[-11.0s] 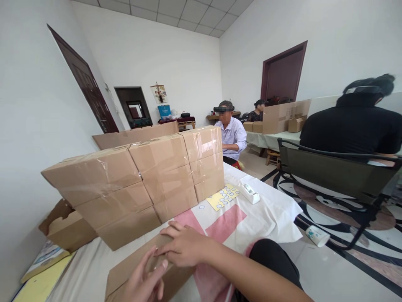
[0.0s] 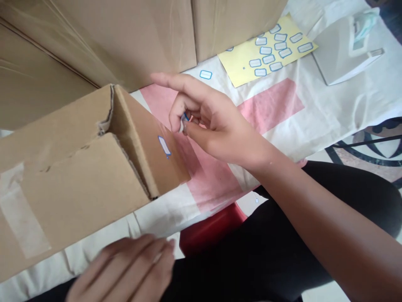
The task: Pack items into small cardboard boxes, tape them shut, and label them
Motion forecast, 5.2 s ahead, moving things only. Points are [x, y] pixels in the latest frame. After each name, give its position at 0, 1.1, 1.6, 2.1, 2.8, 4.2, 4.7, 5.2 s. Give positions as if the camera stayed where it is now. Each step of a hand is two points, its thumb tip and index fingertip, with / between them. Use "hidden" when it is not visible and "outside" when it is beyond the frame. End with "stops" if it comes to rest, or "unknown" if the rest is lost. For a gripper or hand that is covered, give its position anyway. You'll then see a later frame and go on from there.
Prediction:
small taped cardboard box: [88, 172] [68, 197] [63, 193] [54, 185] [64, 178] [74, 184] [79, 188] [74, 193]
blue-edged white label sticker: [184, 121] [172, 172] [179, 173] [181, 174] [170, 165] [167, 169] [175, 164] [167, 178]
right hand: [195, 129]/[152, 84] [189, 170]/[113, 134] [187, 172]/[111, 132] [184, 175]/[124, 125] [185, 164]/[140, 113] [169, 168]/[110, 110] [174, 169]/[102, 101] [173, 173]/[79, 117]

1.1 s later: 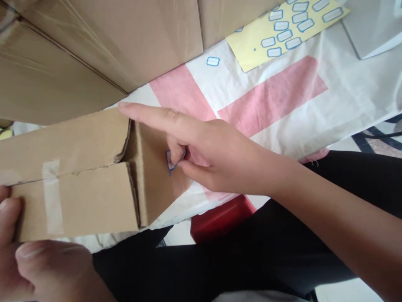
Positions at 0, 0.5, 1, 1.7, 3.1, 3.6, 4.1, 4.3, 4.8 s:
small taped cardboard box: [88, 176] [84, 172] [78, 168] [85, 162] [94, 168] [98, 172] [94, 176] [91, 178] [90, 177]
blue-edged white label sticker: [178, 157] [185, 159] [187, 160] [176, 151] [173, 154] [181, 151] [174, 163] [177, 161] [169, 166]
right hand: [195, 156]/[121, 118] [193, 159]/[120, 117] [191, 161]/[132, 110] [191, 151]/[145, 99] [175, 154]/[117, 95] [181, 156]/[110, 87] [180, 160]/[90, 99] [176, 162]/[95, 108] [167, 177]/[145, 141]

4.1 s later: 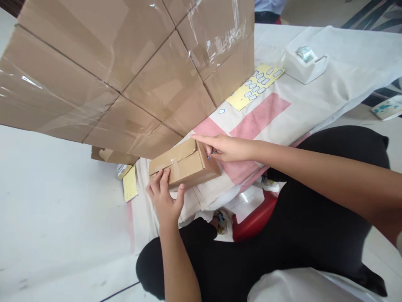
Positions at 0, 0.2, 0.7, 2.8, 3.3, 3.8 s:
small taped cardboard box: [183, 164] [181, 166] [178, 166] [162, 176] [152, 181] [162, 189]
right hand: [213, 154]/[189, 137] [211, 155]/[190, 139] [209, 164]/[198, 150] [206, 185]/[183, 143] [209, 200]/[179, 151] [206, 190]/[189, 158]

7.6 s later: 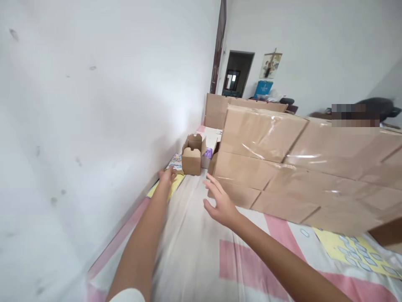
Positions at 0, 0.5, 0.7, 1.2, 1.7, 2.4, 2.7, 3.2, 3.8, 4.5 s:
small cardboard box with rounded flaps: [192, 155] [192, 156] [194, 156] [244, 230] [267, 238] [298, 249] [311, 296] outside outside outside
blue snack packet: [175, 164] [176, 157] [176, 154] [221, 234] outside outside [359, 276] outside [352, 288] outside
right hand: [206, 200]/[202, 182] [187, 169]/[190, 162] [189, 171]/[190, 165] [282, 230]/[256, 239] unknown

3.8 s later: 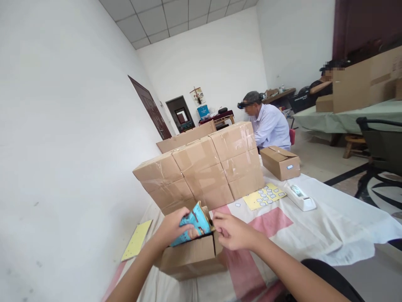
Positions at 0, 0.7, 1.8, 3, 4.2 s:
blue snack packet: [192, 226] [207, 236] hidden hidden hidden
left hand: [191, 227]/[189, 221] [190, 241]/[194, 243] [178, 241]/[180, 233] [174, 235]/[176, 230] [165, 242]/[169, 224]
right hand: [225, 237]/[224, 234] [216, 241]/[208, 224] [212, 246]/[205, 226] [205, 243]/[201, 232] [217, 231]/[202, 226]

